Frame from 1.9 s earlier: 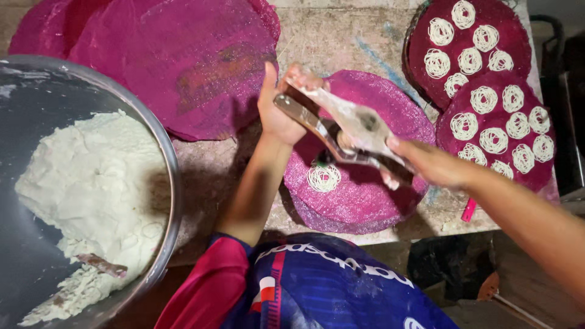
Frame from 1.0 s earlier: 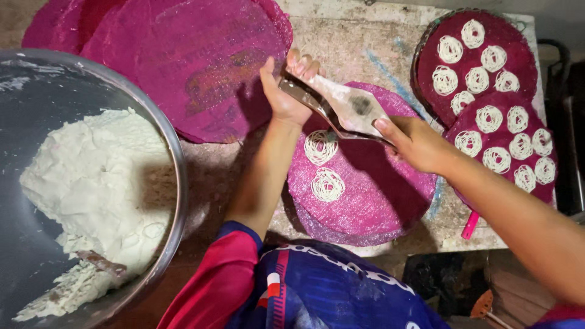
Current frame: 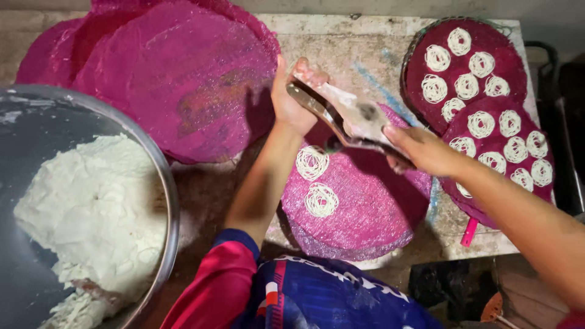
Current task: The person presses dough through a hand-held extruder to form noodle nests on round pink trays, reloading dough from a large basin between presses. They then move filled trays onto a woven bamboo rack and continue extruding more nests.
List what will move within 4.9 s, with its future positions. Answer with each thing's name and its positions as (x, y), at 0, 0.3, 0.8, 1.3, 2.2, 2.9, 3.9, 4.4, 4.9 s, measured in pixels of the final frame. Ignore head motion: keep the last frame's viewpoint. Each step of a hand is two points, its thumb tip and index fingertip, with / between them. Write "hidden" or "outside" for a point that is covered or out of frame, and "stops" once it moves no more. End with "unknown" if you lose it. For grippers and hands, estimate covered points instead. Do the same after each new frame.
hand-held dough extruder press: (355, 121) (340, 112) (348, 104) (356, 85) outside outside outside outside outside
dough-covered flat spatula: (96, 291) (96, 291) (96, 291) (96, 291) (96, 291) hidden (81, 262) (111, 267) (94, 323)
left hand: (276, 54)/(300, 71) (273, 59)/(289, 73) (276, 57)/(294, 69) (306, 71)/(320, 89) outside/(182, 310) (39, 265)/(30, 252) outside outside outside
right hand: (388, 128)/(389, 161) (371, 118)/(379, 145) (377, 113)/(383, 124) (382, 106)/(385, 114) outside/(257, 312) (10, 281)/outside (138, 240)/(135, 238) (167, 244)/(154, 241) (166, 299)/(135, 292)

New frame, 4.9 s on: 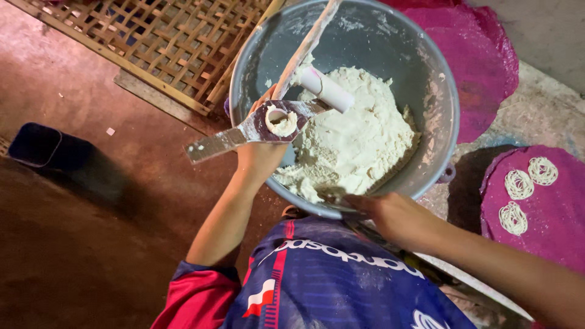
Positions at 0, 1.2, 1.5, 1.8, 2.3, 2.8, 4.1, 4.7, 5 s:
hand-held dough extruder press: (285, 113) (288, 116) (311, 118) (305, 115) (320, 121) (293, 85) (316, 121) (284, 83) (253, 46)
dough-covered flat spatula: (336, 197) (360, 132) (343, 137) (357, 125) (337, 132) (331, 140) (335, 136) (328, 102) (307, 139)
left hand: (298, 124)/(283, 92) (299, 130)/(297, 100) (314, 134)/(315, 100) (319, 134)/(320, 99) (321, 142)/(325, 94) (303, 98)/(296, 61) (331, 143)/(335, 111) (286, 97)/(268, 44) (260, 63)/(238, 22)
right hand: (371, 217)/(344, 197) (434, 150)/(414, 140) (377, 154)/(364, 141) (422, 149)/(399, 132) (376, 146)/(370, 143) (348, 161)/(346, 135) (357, 148)/(355, 142) (347, 146)/(337, 128) (333, 167)/(324, 142)

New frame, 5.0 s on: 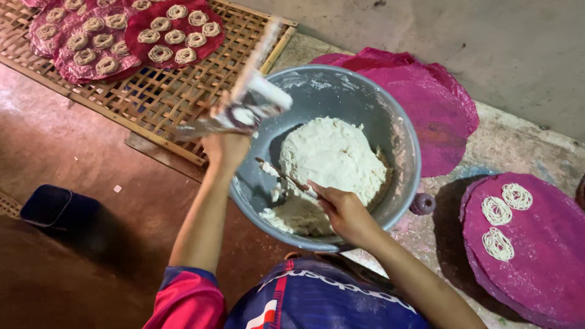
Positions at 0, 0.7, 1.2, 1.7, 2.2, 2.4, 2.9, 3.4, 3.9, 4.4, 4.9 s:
hand-held dough extruder press: (242, 110) (502, 256) (579, 259) outside outside (552, 263) (552, 262) (549, 262) (558, 259) (557, 230) (557, 231)
dough-covered flat spatula: (292, 183) (309, 196) stops
round pink mesh tray: (530, 247) (530, 247) (530, 247) (487, 238) (541, 245) stops
left hand: (248, 123)/(229, 93) (461, 270)/(466, 237) (554, 266)/(540, 231) (425, 210)/(425, 191) (529, 195)/(560, 195) (496, 183)/(515, 187) (496, 180)/(512, 188) (495, 208)/(505, 227) (521, 212)/(512, 201) (497, 157)/(515, 169) (497, 158)/(512, 170)
right hand: (318, 206)/(308, 185) outside outside/(569, 277) outside outside/(576, 323) outside/(553, 313) outside/(569, 323) outside/(571, 309) outside/(564, 305) outside/(573, 284) outside/(583, 286)

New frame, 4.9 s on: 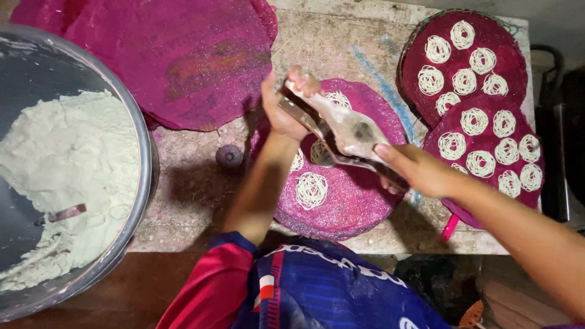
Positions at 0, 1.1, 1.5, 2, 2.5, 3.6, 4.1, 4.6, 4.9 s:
hand-held dough extruder press: (347, 137) (386, 139) (386, 119) (394, 107) (395, 99) (379, 179) (381, 171) (388, 157) (405, 165)
left hand: (271, 71)/(291, 81) (314, 57)/(345, 64) (319, 49)/(336, 66) (325, 46)/(342, 57) (356, 75)/(372, 107) (310, 116)/(325, 136) (317, 109)/(332, 124) (341, 152)/(342, 137) (341, 172)/(349, 143)
right hand: (382, 147)/(385, 179) (423, 146)/(402, 174) (416, 128)/(417, 159) (423, 121)/(423, 146) (428, 117)/(416, 131) (410, 195)/(406, 199) (410, 188)/(407, 189) (414, 186)/(406, 188) (417, 205)/(408, 195)

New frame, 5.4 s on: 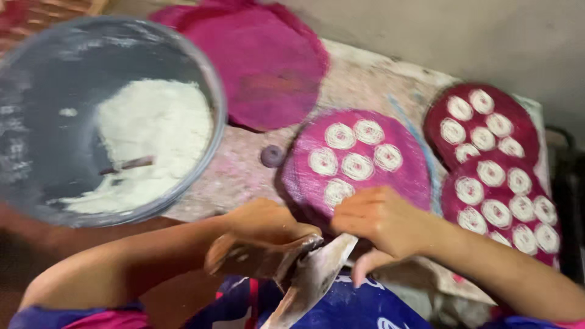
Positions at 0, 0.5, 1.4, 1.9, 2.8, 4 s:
hand-held dough extruder press: (302, 270) (148, 163) (46, 154) (45, 149) (60, 145) (18, 109)
dough-covered flat spatula: (128, 165) (135, 163) (148, 160) (148, 189) (42, 137) (99, 149)
left hand: (301, 265)/(304, 251) (109, 189)/(135, 180) (67, 160)/(45, 141) (66, 155)/(47, 138) (90, 158)/(68, 129) (40, 117)/outside
right hand: (352, 278)/(351, 231) (211, 115)/(187, 109) (191, 159)/(181, 151) (172, 191)/(163, 188) (115, 130)/(99, 118) (128, 158)/(112, 139)

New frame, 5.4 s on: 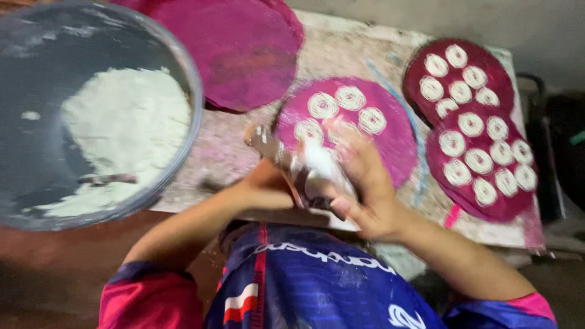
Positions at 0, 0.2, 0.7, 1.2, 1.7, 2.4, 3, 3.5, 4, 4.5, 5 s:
hand-held dough extruder press: (315, 172) (379, 149) (440, 168) (415, 142) (425, 133) (435, 124) (441, 113) (434, 110) (432, 100) (431, 100) (485, 169)
left hand: (318, 201)/(327, 181) (368, 185)/(382, 151) (393, 102)/(411, 97) (363, 80)/(374, 83) (375, 73)/(384, 77) (379, 132)/(375, 117) (381, 44)/(402, 53) (378, 58)/(388, 64) (381, 47)/(394, 54) (390, 87)/(396, 97) (224, 133)/(213, 123)
right hand: (337, 207)/(348, 144) (445, 186)/(401, 168) (473, 189)/(437, 204) (445, 155)/(430, 189) (451, 152)/(443, 182) (456, 151)/(442, 165) (473, 124)/(452, 158) (457, 126)/(455, 154) (458, 118)/(455, 144) (455, 120)/(449, 139) (496, 209)/(462, 192)

